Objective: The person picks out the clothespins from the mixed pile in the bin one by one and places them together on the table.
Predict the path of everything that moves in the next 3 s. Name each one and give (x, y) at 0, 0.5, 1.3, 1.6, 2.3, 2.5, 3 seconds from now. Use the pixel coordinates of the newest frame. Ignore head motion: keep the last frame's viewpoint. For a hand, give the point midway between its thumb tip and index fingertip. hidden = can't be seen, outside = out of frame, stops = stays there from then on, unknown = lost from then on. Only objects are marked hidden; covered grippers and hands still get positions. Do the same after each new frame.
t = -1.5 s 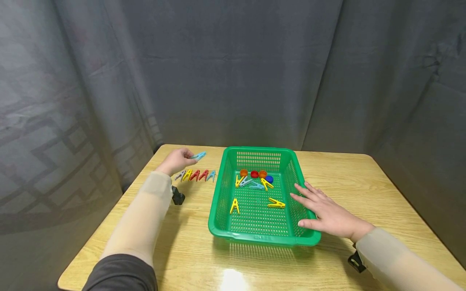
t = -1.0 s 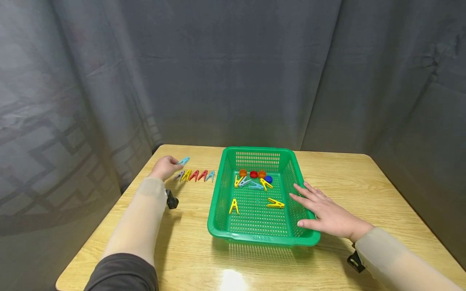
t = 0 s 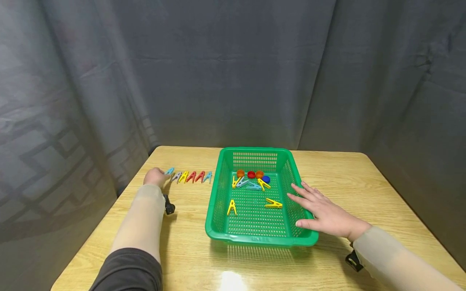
left hand: (167, 177) (167, 179) (168, 180) (167, 174) (191, 158) (204, 154) (237, 158)

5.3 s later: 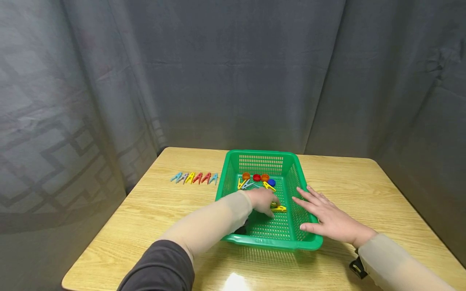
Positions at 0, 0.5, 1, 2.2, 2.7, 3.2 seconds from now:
yellow clothespin: (278, 209) (273, 211) (273, 211) (276, 205) (277, 202) (278, 193)
left hand: (280, 215) (273, 214) (271, 214) (275, 209) (275, 206) (277, 198)

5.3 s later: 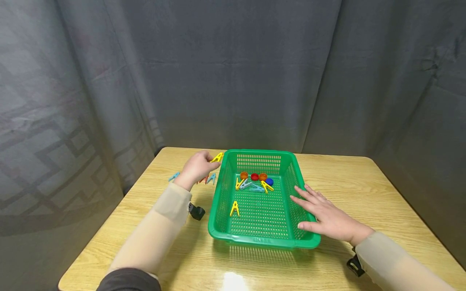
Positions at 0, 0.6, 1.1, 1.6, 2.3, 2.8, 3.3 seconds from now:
yellow clothespin: (217, 158) (206, 175) (208, 187) (208, 191) stops
left hand: (217, 165) (206, 180) (208, 194) (209, 200) (208, 197) (204, 185) (213, 170)

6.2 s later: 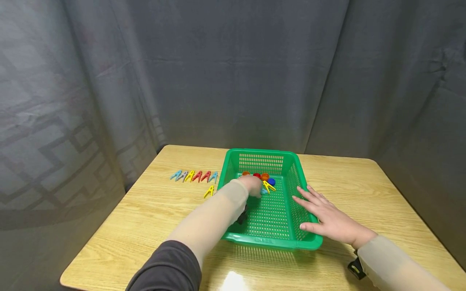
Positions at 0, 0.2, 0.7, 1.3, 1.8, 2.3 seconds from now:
light blue clothespin: (262, 191) (263, 195) (261, 197) (264, 195) (267, 194) (273, 186)
left hand: (261, 199) (261, 199) (257, 201) (260, 200) (266, 195) (271, 188)

